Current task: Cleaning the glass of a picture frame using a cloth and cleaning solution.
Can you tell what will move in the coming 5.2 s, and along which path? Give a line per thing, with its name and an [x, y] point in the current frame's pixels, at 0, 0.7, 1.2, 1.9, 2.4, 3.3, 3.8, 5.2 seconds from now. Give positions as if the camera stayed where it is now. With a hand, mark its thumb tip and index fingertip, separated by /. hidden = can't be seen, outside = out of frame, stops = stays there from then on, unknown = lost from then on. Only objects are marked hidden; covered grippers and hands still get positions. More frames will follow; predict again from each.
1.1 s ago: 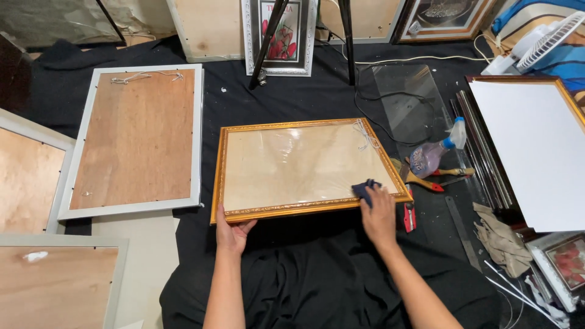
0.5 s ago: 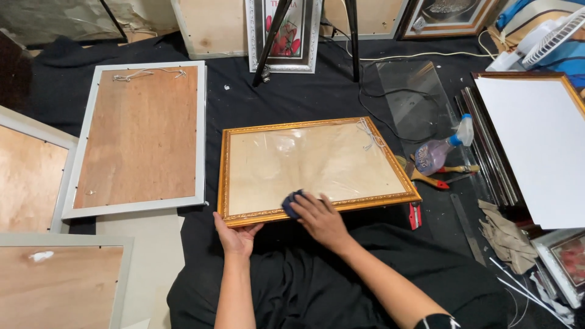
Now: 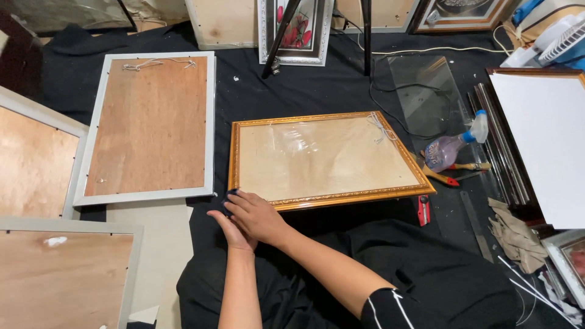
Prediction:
gold picture frame: [320, 159] [318, 163] [314, 163] [313, 160] [311, 160] [316, 162] [312, 168] [355, 161]
dark blue cloth: [231, 198] [280, 196] [360, 190] [285, 198] [271, 197] [390, 192] [392, 220] [406, 220]
left hand: [210, 209]/[242, 197] [216, 198]/[247, 191] [216, 197]/[238, 194] [216, 197]/[240, 193] [208, 201]/[238, 193] [279, 201]/[279, 199] [322, 201]/[316, 207] [304, 191]/[321, 188]
right hand: [229, 217]/[223, 204] [277, 210]/[274, 194] [361, 207]/[358, 190] [286, 213]/[283, 199] [282, 212]/[270, 202] [392, 200]/[387, 192] [399, 237]/[393, 217] [420, 192]/[415, 185]

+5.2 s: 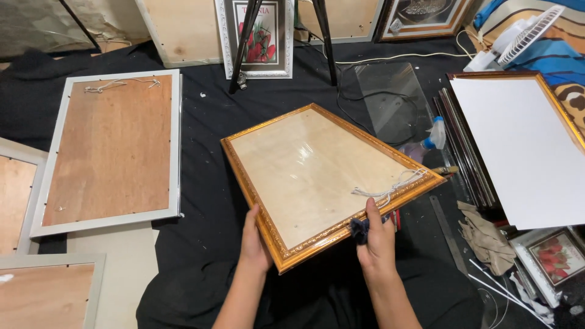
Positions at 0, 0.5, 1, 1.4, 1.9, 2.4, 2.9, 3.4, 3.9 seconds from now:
gold picture frame: [309, 172] [297, 170] [295, 167] [295, 169] [294, 171] [293, 167] [290, 171] [274, 177] [254, 190]
dark blue cloth: [360, 229] [393, 200] [303, 219] [303, 214] [377, 198] [251, 235] [382, 199] [356, 211] [307, 256]
left hand: [259, 206]/[279, 201] [258, 216]/[267, 212] [255, 214]/[268, 207] [255, 217]/[267, 212] [253, 221]/[264, 213] [247, 221]/[263, 220] [242, 218]/[254, 211] [246, 260]/[262, 233] [273, 241]/[264, 227]
right hand: [371, 200]/[369, 193] [397, 205]/[393, 193] [304, 236]/[301, 221] [301, 225]/[302, 218] [386, 203]/[379, 197] [239, 263]/[243, 237] [384, 210]/[381, 196] [368, 218]/[356, 209] [303, 280]/[308, 255]

